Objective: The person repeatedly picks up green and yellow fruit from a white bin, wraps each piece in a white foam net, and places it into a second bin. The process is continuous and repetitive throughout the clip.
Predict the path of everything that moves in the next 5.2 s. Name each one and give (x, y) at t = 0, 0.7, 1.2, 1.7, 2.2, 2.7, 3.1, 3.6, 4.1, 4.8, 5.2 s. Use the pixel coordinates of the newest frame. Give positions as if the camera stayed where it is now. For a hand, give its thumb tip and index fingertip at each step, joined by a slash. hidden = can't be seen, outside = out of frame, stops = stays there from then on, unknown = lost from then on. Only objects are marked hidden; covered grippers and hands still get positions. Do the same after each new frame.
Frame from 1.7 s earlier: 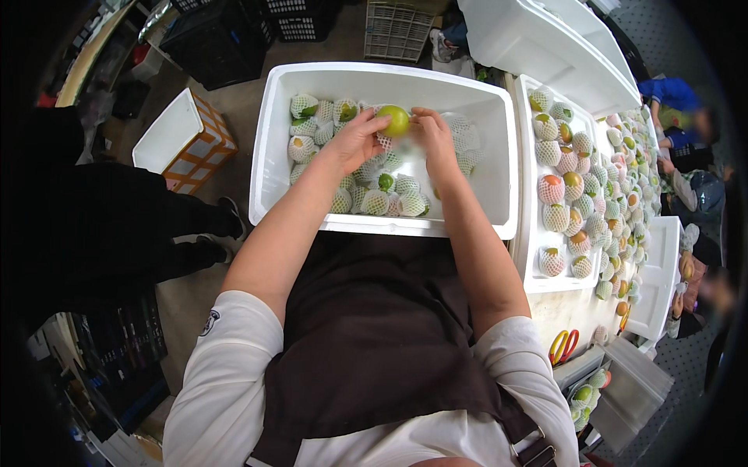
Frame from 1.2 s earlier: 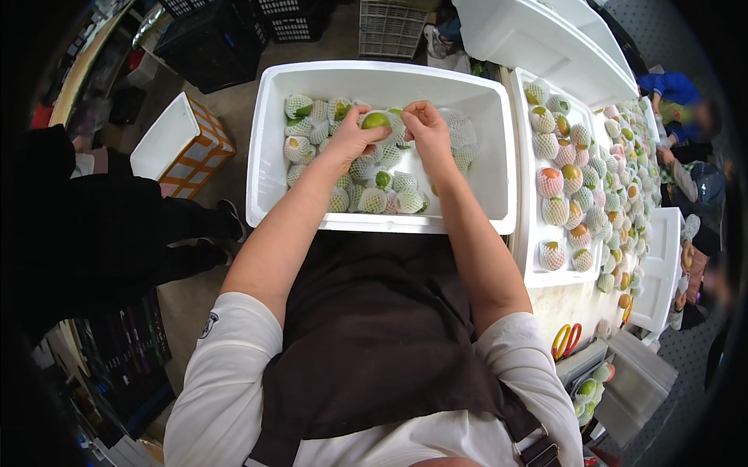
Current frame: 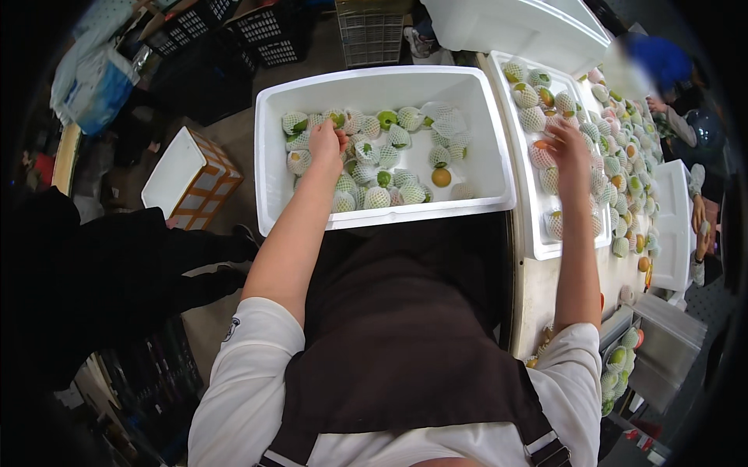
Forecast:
yellow-green round fruit: hidden hidden (391, 122) (376, 123) (374, 128) (388, 128) (393, 127) (407, 119) (402, 123) (402, 125) (408, 126)
white foam net: hidden hidden (391, 122) (376, 123) (374, 128) (383, 124) (372, 130) (380, 128) (378, 129) (360, 120) (368, 131)
left hand: (330, 120)/(335, 125) (344, 120)/(351, 127) (347, 119)/(353, 125) (370, 114)/(370, 120) (361, 121)/(374, 135) (380, 121)/(376, 124) (360, 114)/(369, 118) (360, 109)/(373, 111) (360, 113)/(373, 113) (351, 112)/(356, 106) (365, 124)/(368, 121)
right hand: (568, 131)/(558, 120) (402, 165)/(394, 153) (392, 137)/(395, 111) (380, 135)/(386, 112) (377, 138)/(381, 119) (391, 118)/(395, 124) (400, 112)/(389, 124) (419, 105)/(395, 118) (414, 105)/(391, 119) (411, 107)/(394, 121) (413, 106)/(396, 123)

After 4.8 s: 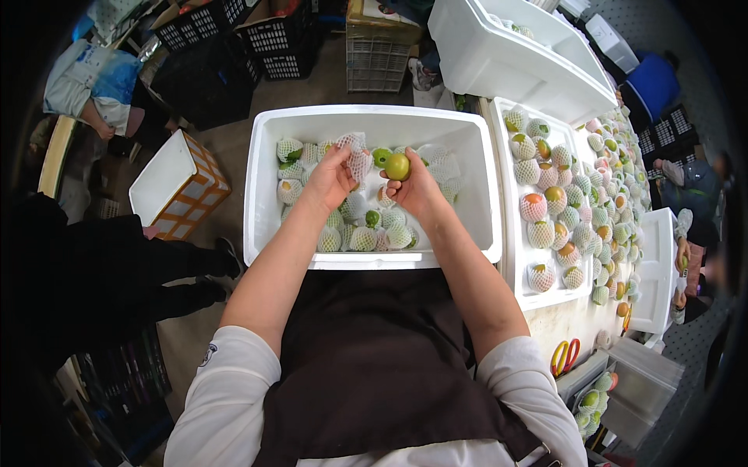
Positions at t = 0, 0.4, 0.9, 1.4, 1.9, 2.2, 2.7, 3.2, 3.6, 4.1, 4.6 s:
yellow-green round fruit: (396, 166) (402, 167) (388, 164) (387, 165) (386, 164) (384, 165) (383, 165) (364, 167) (381, 158) (600, 199) hidden
white foam net: (355, 156) (361, 168) (357, 165) (359, 166) (362, 167) (363, 167) (381, 179) (367, 175) (381, 158) (600, 199) hidden
left hand: (347, 147)/(352, 141) (359, 161)/(363, 158) (357, 163)/(361, 159) (355, 153)/(359, 153) (353, 149)/(359, 152) (356, 147)/(362, 149) (379, 165)/(383, 152) (372, 166)/(364, 155) (362, 154)/(370, 170) (358, 155)/(362, 165) (349, 155)/(353, 161)
right hand: (408, 148)/(389, 161) (410, 148)/(391, 163) (399, 148)/(386, 158) (397, 152)/(388, 158) (398, 151)/(390, 157) (396, 150)/(388, 156) (402, 152)/(389, 157) (395, 156)/(398, 156) (377, 169)/(391, 151) (616, 203)/(600, 194) (458, 153)/(446, 151)

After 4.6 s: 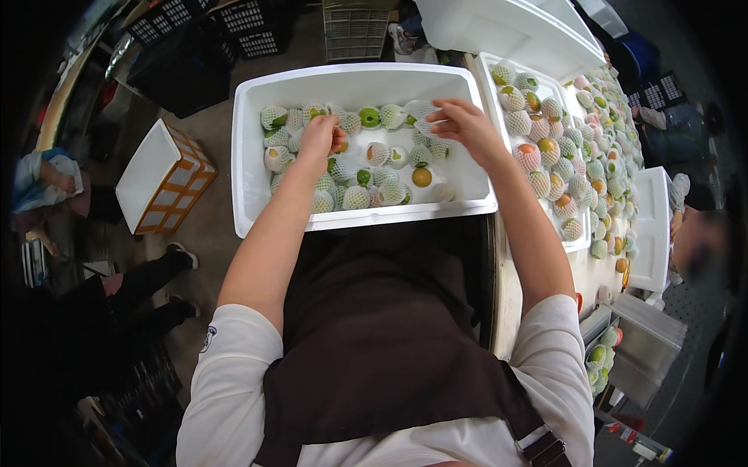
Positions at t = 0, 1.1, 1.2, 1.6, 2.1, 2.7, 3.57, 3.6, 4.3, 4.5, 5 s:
orange-green round fruit: (376, 153) (356, 123) (356, 124) (365, 125) (394, 111) (390, 117) (364, 123) (363, 124) (356, 124) (351, 121) (348, 129)
white foam net: (376, 153) (355, 119) (357, 119) (359, 123) (368, 129) (364, 125) (359, 141) (359, 141) (366, 127) (354, 124) (348, 129)
left hand: (335, 116)/(339, 122) (355, 114)/(353, 117) (351, 112)/(350, 114) (354, 119)/(353, 120) (355, 118)/(366, 121) (341, 104)/(353, 106) (354, 122)/(362, 124) (355, 119)/(365, 121) (360, 125)/(356, 114) (356, 120)/(349, 112) (352, 123)/(350, 117)
right hand: (447, 105)/(435, 104) (353, 133)/(367, 106) (357, 123)/(372, 111) (360, 129)/(370, 117) (402, 104)/(378, 105) (399, 104)/(377, 112) (368, 127)/(367, 101) (364, 131)/(364, 103) (383, 113)/(383, 114) (385, 111)/(387, 107) (360, 124)/(364, 125)

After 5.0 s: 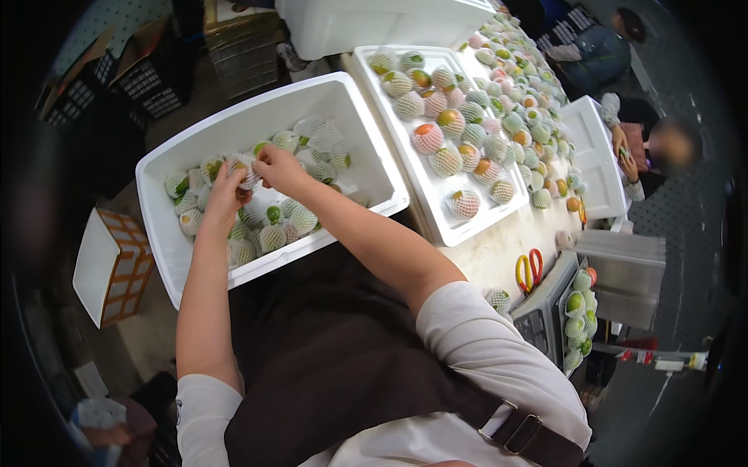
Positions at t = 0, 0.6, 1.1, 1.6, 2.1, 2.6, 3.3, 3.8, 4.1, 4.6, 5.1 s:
orange-green round fruit: (243, 174) (299, 125) hidden hidden hidden hidden hidden hidden hidden hidden hidden
white foam net: (243, 174) (299, 125) hidden hidden hidden hidden hidden hidden hidden hidden hidden
yellow-green fruit with orange blush: hidden hidden hidden hidden hidden (258, 115) (263, 154) (259, 154) (271, 142) (267, 149) (274, 144)
white foam net: hidden hidden hidden hidden hidden (258, 115) (257, 153) (251, 159) (257, 164) (241, 164) (250, 173)
left hand: (244, 167)/(244, 160) (228, 154)/(250, 167) (242, 168)/(250, 174) (288, 183)/(286, 182) (315, 183)/(309, 183) (261, 147)/(265, 162) (253, 152)/(257, 148) (243, 154)/(247, 153) (242, 149)/(252, 144) (227, 151)/(232, 145) (249, 163)/(253, 164)
right hand: (253, 164)/(259, 163) (291, 127)/(290, 129) (497, 77)/(475, 76) (212, 191)/(207, 174) (221, 212)/(204, 215) (254, 116)/(256, 101) (261, 158)/(267, 143) (258, 159)/(257, 144) (269, 130)/(256, 138) (267, 127)/(261, 148) (277, 122)/(265, 142)

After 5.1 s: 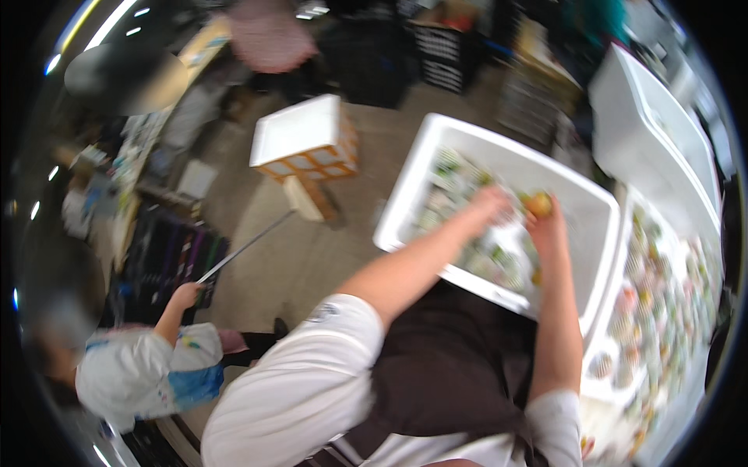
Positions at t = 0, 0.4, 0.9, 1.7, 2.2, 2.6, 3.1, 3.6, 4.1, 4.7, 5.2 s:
yellow-green fruit with orange blush: (538, 205) (525, 195) (513, 195) (519, 200) (521, 205) (509, 199) (516, 200) (643, 252) hidden hidden hidden
white foam net: (505, 208) (500, 208) (506, 213) (515, 190) (524, 196) (515, 202) (516, 200) (643, 252) hidden hidden hidden
left hand: (511, 201)/(511, 204) (498, 184)/(503, 192) (511, 189)/(517, 188) (520, 203)/(521, 186) (520, 205)/(526, 190) (516, 202)/(513, 187) (495, 177)/(502, 191) (492, 177)/(498, 189) (482, 181)/(482, 185) (475, 180)/(475, 182) (475, 180)/(475, 181)
right hand: (552, 193)/(533, 198) (544, 191)/(526, 187) (523, 201)/(525, 178) (535, 191)/(534, 196) (539, 196)/(525, 194) (531, 196)/(532, 199) (504, 206)/(518, 188) (663, 256)/(649, 242) (641, 244)/(631, 236) (503, 206)/(505, 190) (488, 195)/(499, 183)

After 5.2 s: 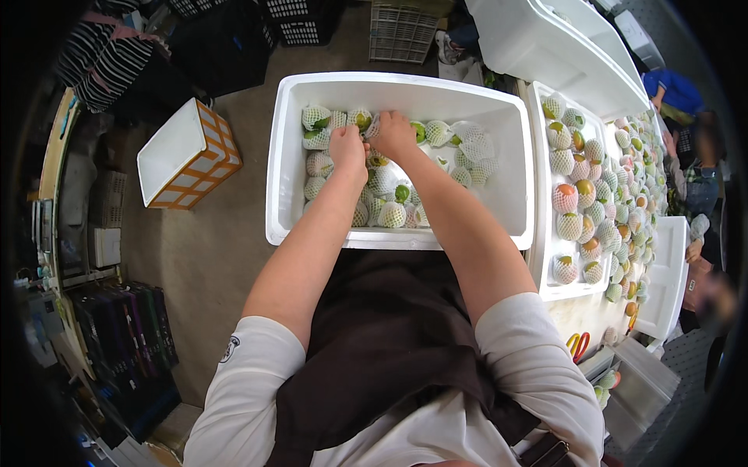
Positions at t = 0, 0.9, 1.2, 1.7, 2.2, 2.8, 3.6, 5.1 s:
orange-red round fruit: (375, 130) (415, 137) (426, 135) (435, 134) (420, 130) (411, 129) (394, 132) (592, 171)
white foam net: (375, 130) (409, 132) (394, 134) (399, 135) (381, 137) (409, 147) (397, 133) (592, 171)
left hand: (355, 127)/(356, 128) (400, 129)/(400, 132) (381, 113)/(392, 114) (377, 112)/(388, 115) (371, 123)/(380, 122) (400, 121)/(410, 116) (401, 125)/(394, 115) (388, 122)/(395, 129)
right hand: (377, 137)/(384, 120) (405, 133)/(413, 133) (438, 117)/(419, 127) (445, 114)/(421, 125) (433, 120)/(418, 116) (432, 124)/(416, 123) (434, 120)/(433, 116) (614, 166)/(598, 166)

